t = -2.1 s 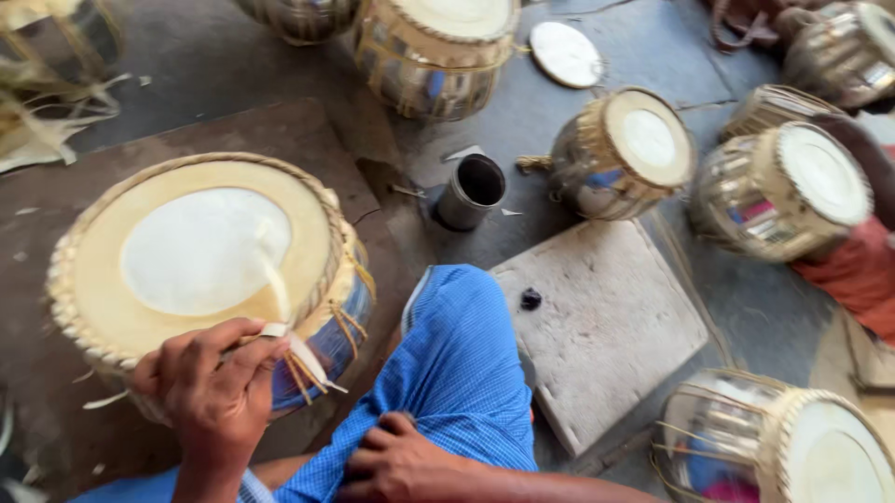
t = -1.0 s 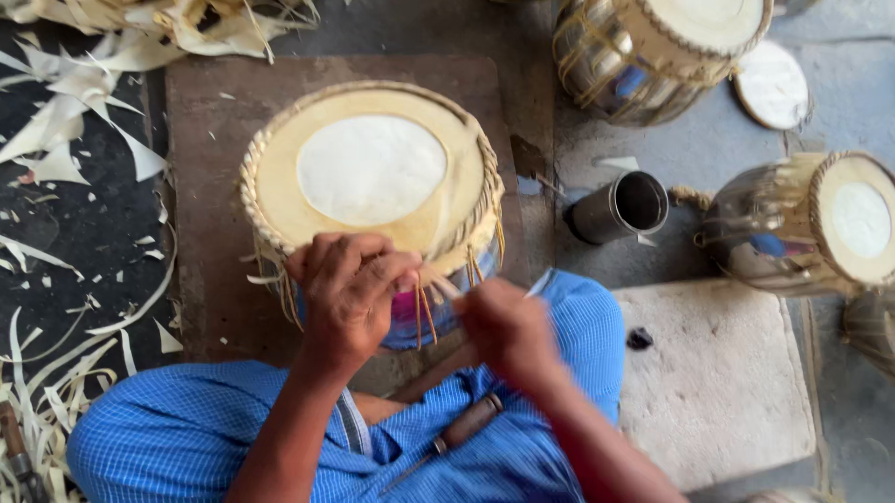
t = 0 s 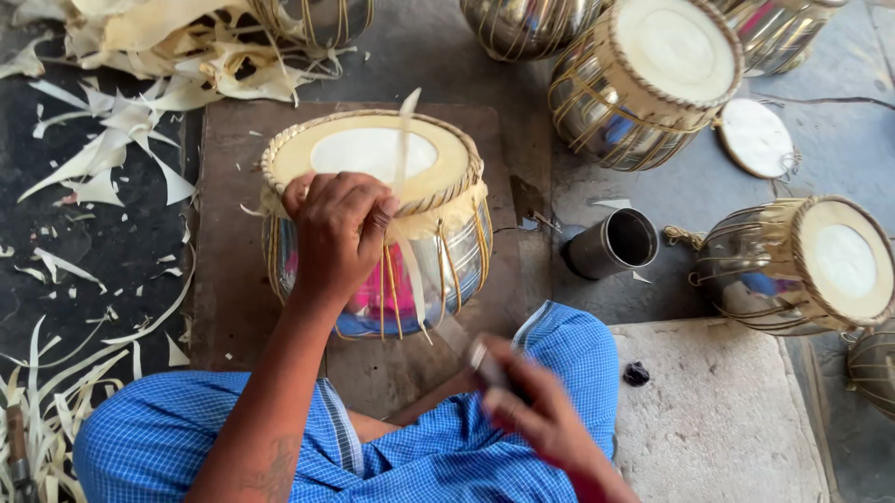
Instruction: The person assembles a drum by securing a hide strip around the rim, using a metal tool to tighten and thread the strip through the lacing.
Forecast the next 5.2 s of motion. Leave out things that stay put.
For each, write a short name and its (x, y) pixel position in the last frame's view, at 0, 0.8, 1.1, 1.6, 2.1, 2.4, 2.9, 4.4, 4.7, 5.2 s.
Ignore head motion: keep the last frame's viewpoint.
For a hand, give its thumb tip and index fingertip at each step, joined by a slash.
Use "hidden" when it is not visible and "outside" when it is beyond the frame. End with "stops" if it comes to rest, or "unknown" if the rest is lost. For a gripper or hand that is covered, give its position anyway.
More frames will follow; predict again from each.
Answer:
metal tabla drum with cream hide head: (375, 221) (366, 216) (370, 215) (371, 214) (365, 212) (366, 217) (379, 253) (394, 257) stops
thin pale hide strip: (401, 231) (402, 206) (406, 204) (409, 204) (396, 207) (399, 226) (435, 343) (440, 328) (438, 330) (445, 326)
metal awl with dark wooden handle: (478, 359) (459, 289) (465, 294) (466, 293) (447, 285) (439, 285) (448, 361) (457, 379) stops
left hand: (398, 199)/(385, 199) (427, 229)/(386, 198) (436, 238)/(390, 201) (440, 237)/(395, 202) (420, 221)/(382, 203) (417, 225)/(384, 213) (422, 302)/(421, 298) (437, 308)/(424, 300) (437, 303)/(420, 297) (444, 310)/(428, 306)
right hand: (481, 399)/(475, 353) (467, 322)/(474, 272) (472, 331)/(478, 279) (468, 329)/(480, 274) (451, 315)/(453, 273) (437, 322)/(449, 265) (430, 373)/(448, 323) (467, 306)/(451, 281) (478, 292)/(470, 278) (478, 287)/(471, 274)

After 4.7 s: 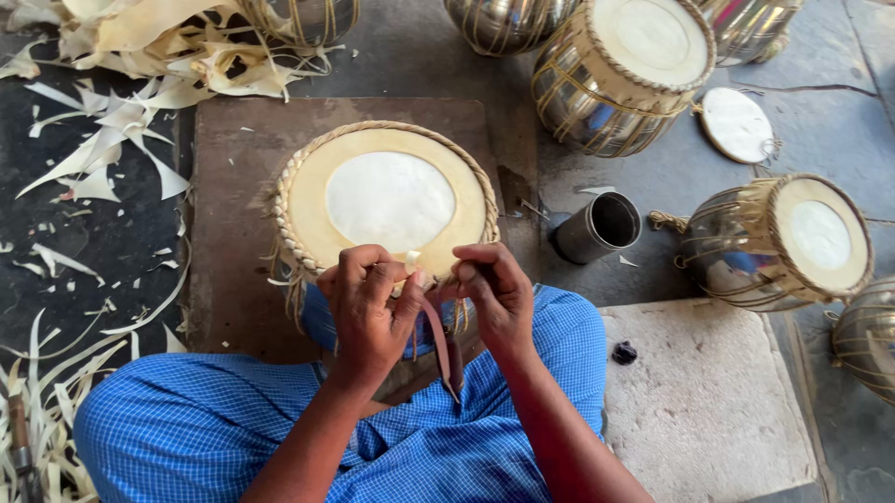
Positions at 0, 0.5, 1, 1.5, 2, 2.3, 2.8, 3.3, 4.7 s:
metal tabla drum with cream hide head: (387, 231) (383, 230) (378, 229) (371, 230) (375, 226) (374, 222) stops
thin pale hide strip: (428, 305) (434, 301) (424, 299) (417, 300) (412, 298) (411, 292) (423, 292) (420, 289) (413, 283)
left hand: (427, 278)/(410, 273) (433, 283)/(418, 281) (428, 281)/(411, 283) (418, 281)/(401, 290) (416, 279)/(409, 268) (409, 263)/(396, 264) (417, 259)/(402, 266) (418, 265)/(405, 266) (387, 262)/(385, 254)
right hand: (466, 269)/(457, 256) (466, 265)/(459, 252) (441, 287)/(443, 255) (433, 285)/(434, 255) (428, 285)/(430, 268) (436, 274)/(440, 248) (446, 266)/(451, 243) (431, 264)/(433, 254) (444, 448)/(424, 428)

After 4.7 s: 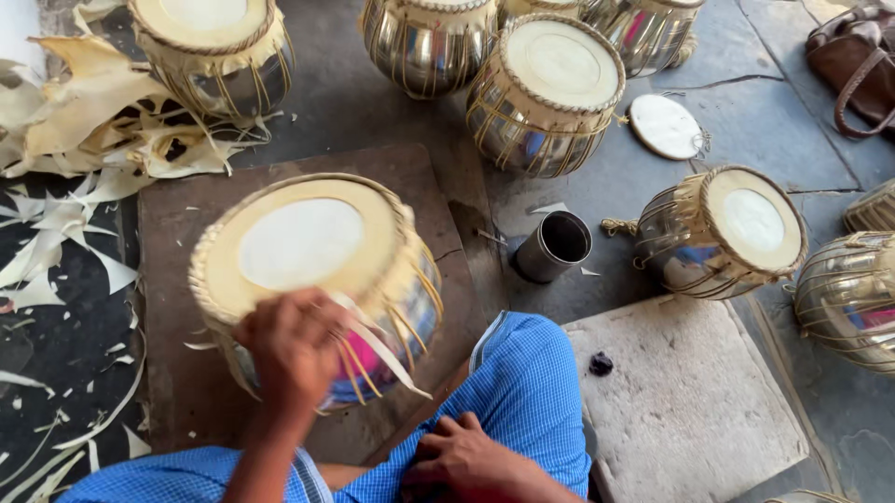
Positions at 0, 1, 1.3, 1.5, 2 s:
metal tabla drum with cream hide head: (316, 286) (312, 276) (328, 276) (349, 297) (329, 314)
thin pale hide strip: (372, 340) (380, 330) (394, 352) (403, 410) (388, 443)
left hand: (343, 323)/(339, 316) (360, 317)/(354, 306) (374, 313)/(370, 300) (384, 379)/(378, 367) (366, 436)/(359, 418)
right hand: (436, 501)/(413, 484) (421, 324)/(436, 321) (422, 372)/(426, 366) (434, 483)/(436, 458) (588, 342)/(576, 326)

